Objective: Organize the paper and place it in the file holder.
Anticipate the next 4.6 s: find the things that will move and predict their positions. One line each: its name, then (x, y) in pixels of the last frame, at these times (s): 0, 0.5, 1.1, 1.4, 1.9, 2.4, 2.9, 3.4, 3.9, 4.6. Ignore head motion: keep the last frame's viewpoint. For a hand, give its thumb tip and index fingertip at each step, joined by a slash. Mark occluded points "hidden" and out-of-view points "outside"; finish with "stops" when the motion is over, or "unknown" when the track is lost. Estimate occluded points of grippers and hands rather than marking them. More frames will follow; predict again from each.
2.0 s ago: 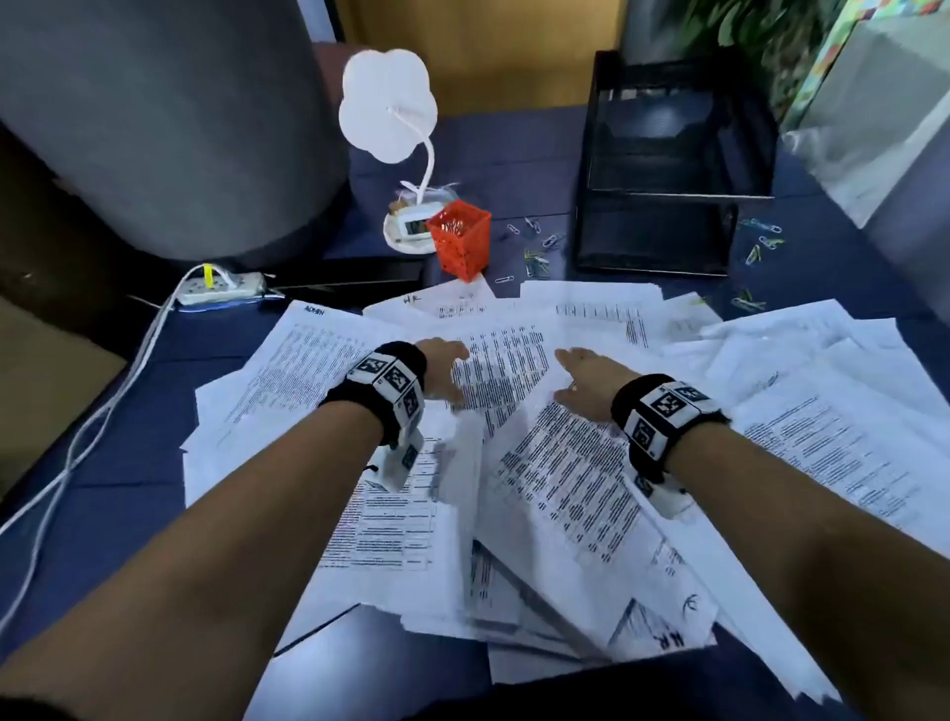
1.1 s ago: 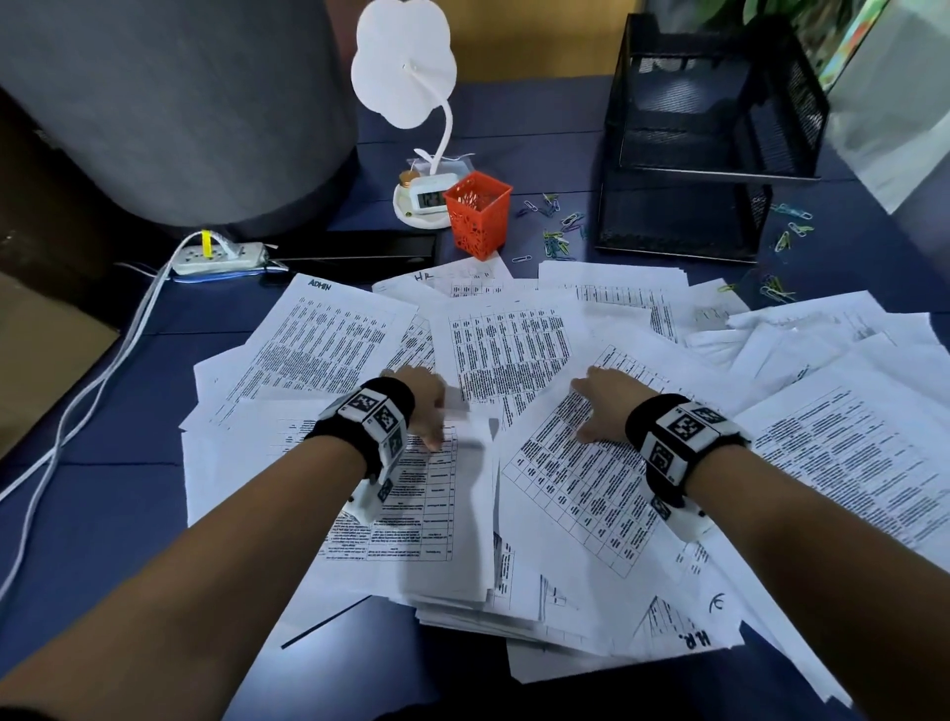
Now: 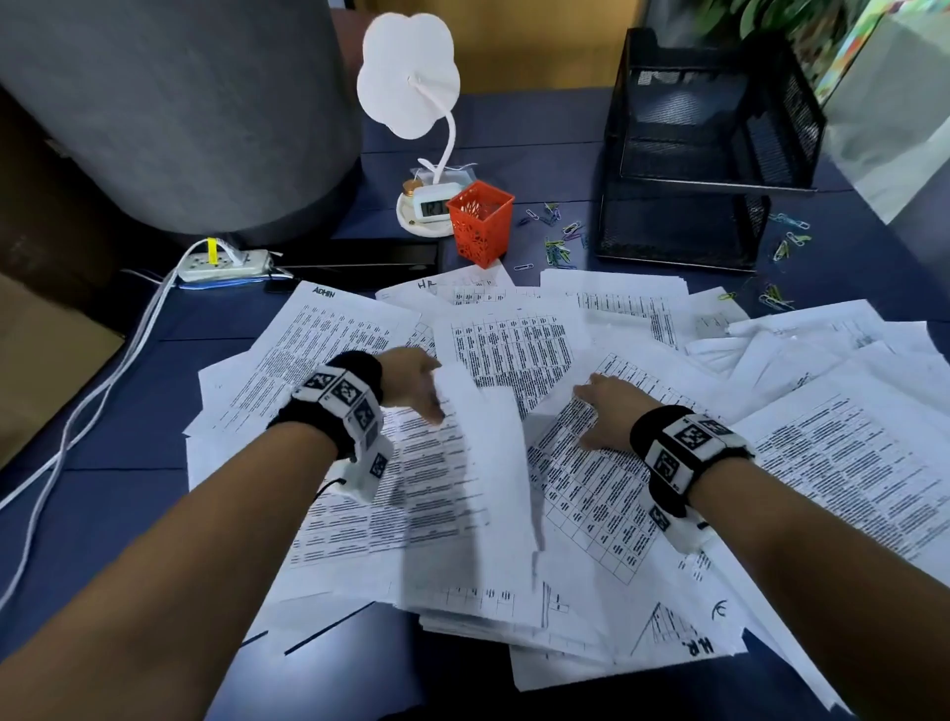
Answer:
stack of printed table sheets: (416, 488) (489, 431) (564, 471) (590, 473) (566, 432) (520, 286) (506, 233) (499, 224) (568, 189) (701, 110)
left hand: (439, 422)/(438, 405) (464, 359)/(447, 341) (477, 348)/(464, 359) (471, 349)/(440, 336) (476, 309)/(474, 318) (457, 224)/(456, 194) (431, 208)/(408, 195) (428, 208)/(420, 197) (489, 231)/(476, 218) (601, 204)/(602, 189)
right hand: (579, 443)/(575, 384) (635, 314)/(602, 356) (641, 380)/(639, 379) (655, 384)/(652, 383) (644, 363)/(638, 357) (598, 249)/(607, 240) (586, 223)/(584, 195) (582, 266)/(577, 250) (620, 288)/(628, 288) (740, 248)/(732, 246)

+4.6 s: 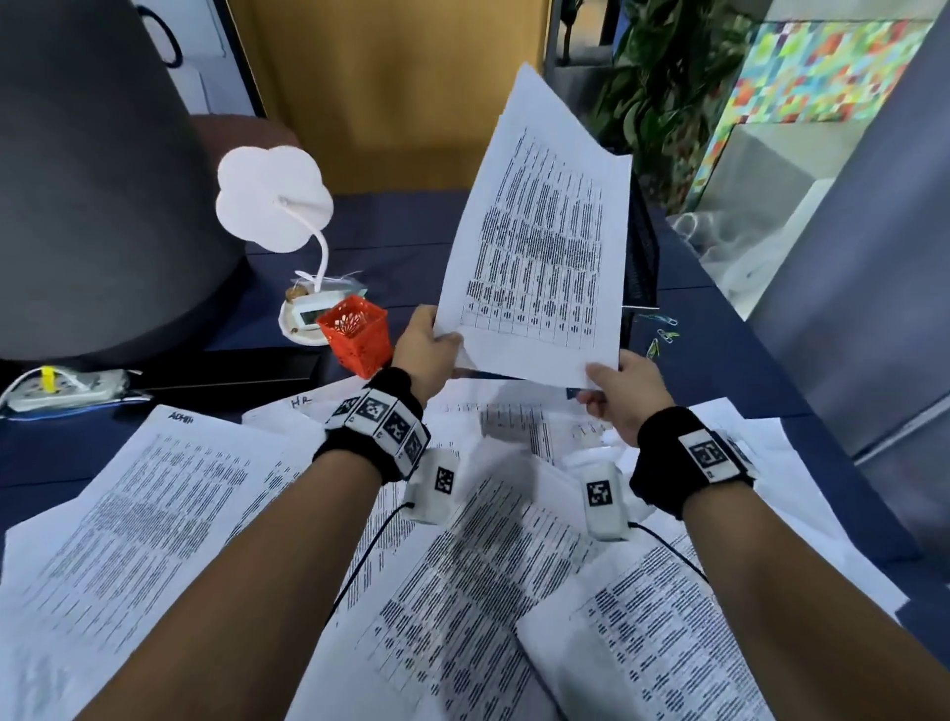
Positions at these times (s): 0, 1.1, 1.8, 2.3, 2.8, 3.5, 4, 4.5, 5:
stack of printed table sheets: (537, 245) (570, 234) (553, 257) stops
stack of printed table sheets: (475, 587) (475, 587) (475, 587) (478, 576) (432, 546) (429, 541) (435, 551) (428, 489) (405, 355)
left hand: (452, 334)/(452, 319) (468, 484)/(448, 429) (461, 520)/(440, 479) (453, 524)/(437, 497) (379, 497)/(367, 502) (372, 491)/(360, 490) (383, 496)/(360, 497) (361, 440)/(351, 438) (302, 342)/(280, 321)
right hand: (592, 369)/(588, 365) (618, 282)/(623, 276) (563, 466)/(564, 444) (549, 476)/(547, 464) (506, 430)/(563, 391) (549, 498)/(563, 467) (552, 423)/(542, 425) (498, 440)/(516, 428) (481, 366)/(485, 363)

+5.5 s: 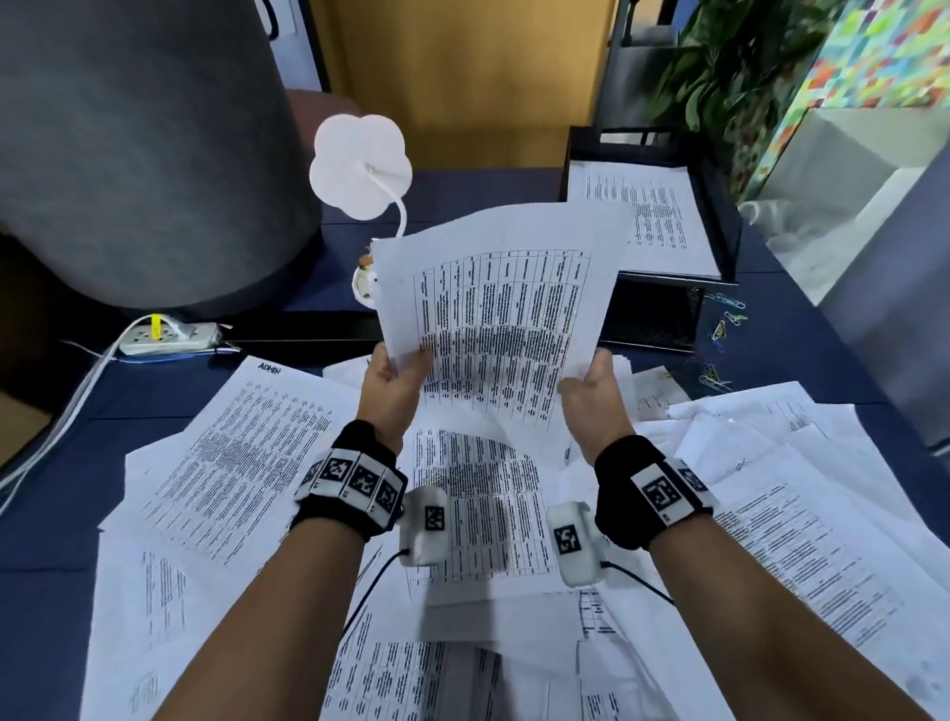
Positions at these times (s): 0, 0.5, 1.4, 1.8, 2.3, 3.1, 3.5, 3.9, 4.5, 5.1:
stack of printed table sheets: (494, 327) (498, 327) (498, 294) (553, 259) (651, 197) (647, 212) stops
sheets labeled TASK LIST in blue: (478, 505) (478, 505) (478, 505) (478, 505) (478, 505) (478, 505) (478, 505) (478, 505) (506, 501) (500, 421)
left hand: (427, 349)/(421, 332) (433, 344)/(426, 321) (432, 315)/(432, 310) (489, 276)/(481, 285) (554, 325)/(527, 277) (536, 439)/(510, 393) (536, 440)/(510, 398) (530, 432)/(502, 374) (454, 427)/(427, 412) (443, 381)/(436, 374)
right hand: (572, 383)/(569, 368) (577, 390)/(585, 363) (582, 402)/(579, 399) (625, 384)/(617, 379) (706, 319)/(695, 299) (717, 270)/(699, 266) (711, 264)/(710, 258) (657, 314)/(652, 306) (574, 434)/(576, 425) (574, 401)/(568, 395)

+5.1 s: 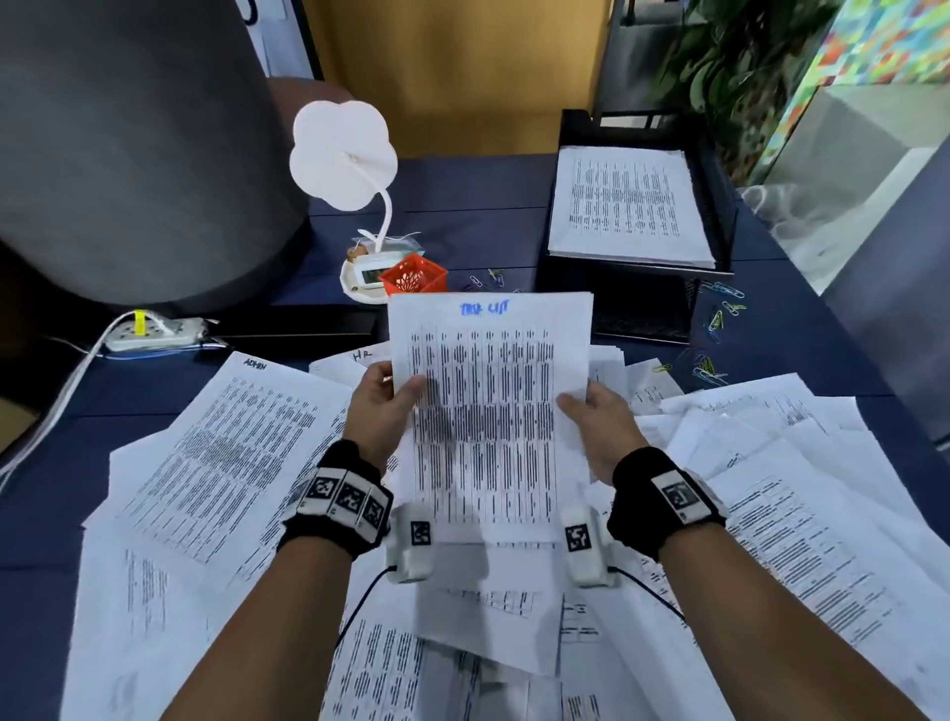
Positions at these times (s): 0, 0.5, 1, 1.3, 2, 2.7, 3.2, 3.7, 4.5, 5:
sheets labeled TASK LIST in blue: (487, 416) (491, 332) (476, 340) (487, 342) (575, 393) (602, 333) (604, 310) (603, 299) stops
left hand: (423, 376)/(415, 370) (410, 369)/(405, 361) (409, 381)/(397, 353) (409, 352)/(408, 343) (488, 442)/(478, 418) (537, 358)/(538, 353) (552, 400)/(527, 360) (544, 420)/(531, 363) (474, 418)/(440, 382) (429, 391)/(414, 376)
right hand: (559, 396)/(553, 390) (546, 377)/(556, 353) (541, 389)/(551, 364) (548, 415)/(548, 390) (650, 437)/(648, 432) (665, 397)/(668, 393) (688, 327)/(672, 325) (660, 307)/(671, 287) (564, 425)/(584, 405) (548, 411)/(546, 408)

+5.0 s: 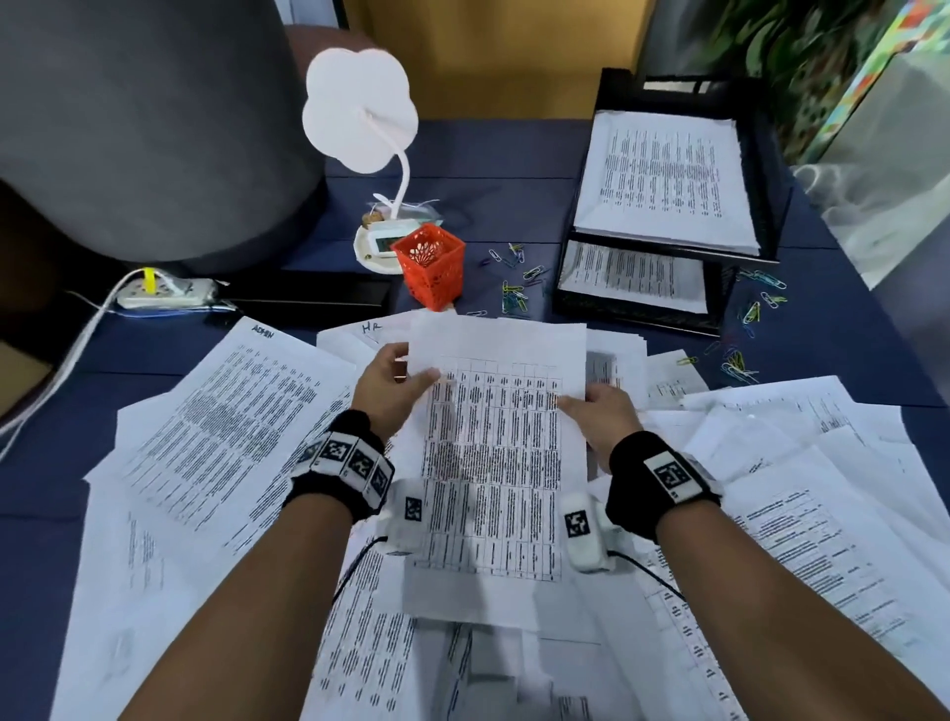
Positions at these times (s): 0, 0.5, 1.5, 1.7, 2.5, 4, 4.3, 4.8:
sheets labeled ADMIN: (220, 428) (220, 428) (251, 426) (257, 418) (312, 239) (455, 480) (435, 464) (399, 339)
left hand: (436, 371)/(422, 354) (328, 413)/(277, 393) (266, 376)/(201, 351) (267, 377)/(204, 349) (256, 225)/(251, 183) (322, 392)/(314, 376) (315, 342)/(315, 349) (311, 287)/(319, 292)
right hand: (560, 400)/(559, 396) (561, 423)/(561, 414) (524, 401)/(536, 392) (522, 401)/(535, 394) (526, 404)/(523, 398) (524, 421)/(536, 411) (517, 395)/(515, 385) (486, 323)/(487, 298)

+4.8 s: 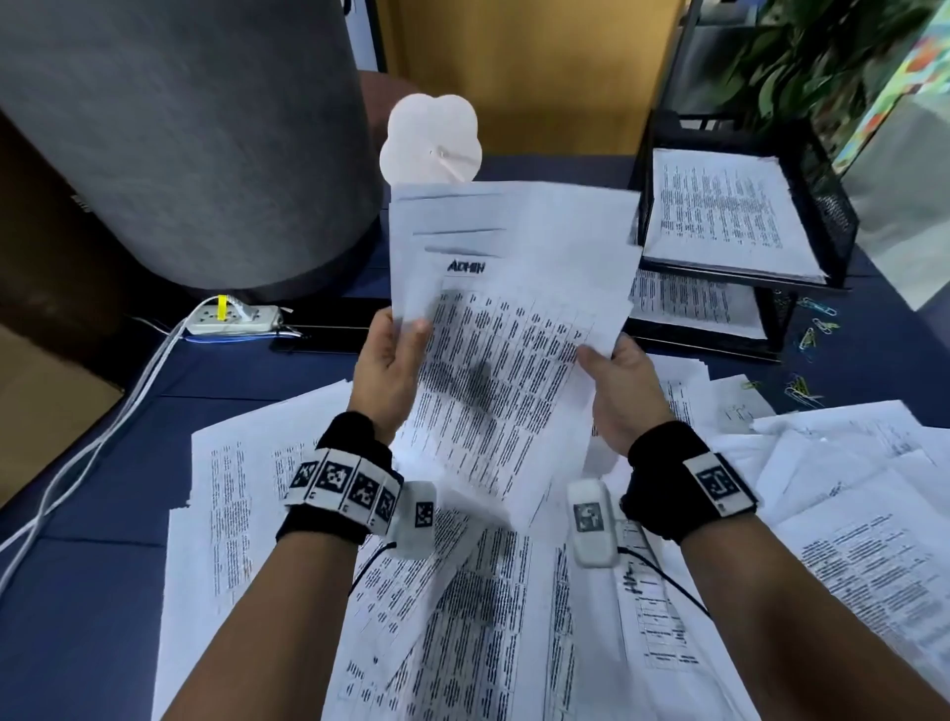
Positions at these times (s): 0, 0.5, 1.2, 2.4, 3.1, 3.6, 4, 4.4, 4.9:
sheets labeled ADMIN: (497, 364) (507, 335) (512, 325) (704, 400) (723, 340) (714, 311) stops
left hand: (421, 315)/(428, 319) (412, 323)/(415, 333) (451, 334)/(438, 329) (620, 423)/(611, 402) (632, 378)/(624, 362) (654, 432)/(617, 379) (646, 443)/(610, 377) (652, 442)/(619, 382) (715, 479)/(700, 463)
right hand: (580, 348)/(576, 325) (597, 318)/(596, 317) (587, 368)/(609, 330) (770, 465)/(758, 464) (778, 397)/(766, 386) (767, 345)/(771, 337) (755, 331)/(769, 307) (774, 337)/(761, 330) (851, 448)/(831, 432)

